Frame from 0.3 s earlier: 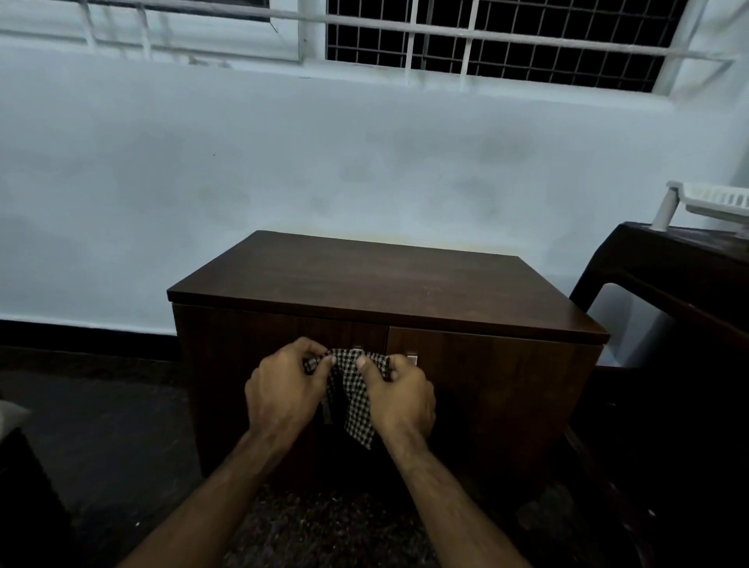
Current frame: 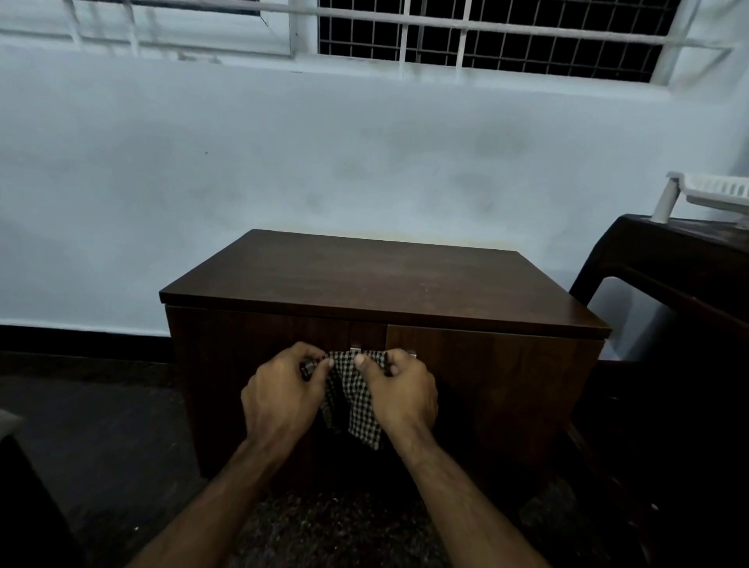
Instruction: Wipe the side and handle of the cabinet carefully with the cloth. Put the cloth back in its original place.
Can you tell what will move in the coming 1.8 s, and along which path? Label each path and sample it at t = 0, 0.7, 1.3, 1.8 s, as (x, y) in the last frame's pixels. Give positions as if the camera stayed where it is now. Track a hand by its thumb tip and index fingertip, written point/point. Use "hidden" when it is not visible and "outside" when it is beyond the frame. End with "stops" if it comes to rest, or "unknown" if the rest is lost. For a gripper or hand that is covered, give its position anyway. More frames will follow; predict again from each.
black-and-white checkered cloth: (352, 392) (394, 437) (737, 125) outside
left hand: (329, 356)/(321, 352) (365, 411)/(368, 393) (684, 108)/(674, 98) outside
right hand: (362, 352)/(378, 378) (417, 413)/(421, 404) outside outside

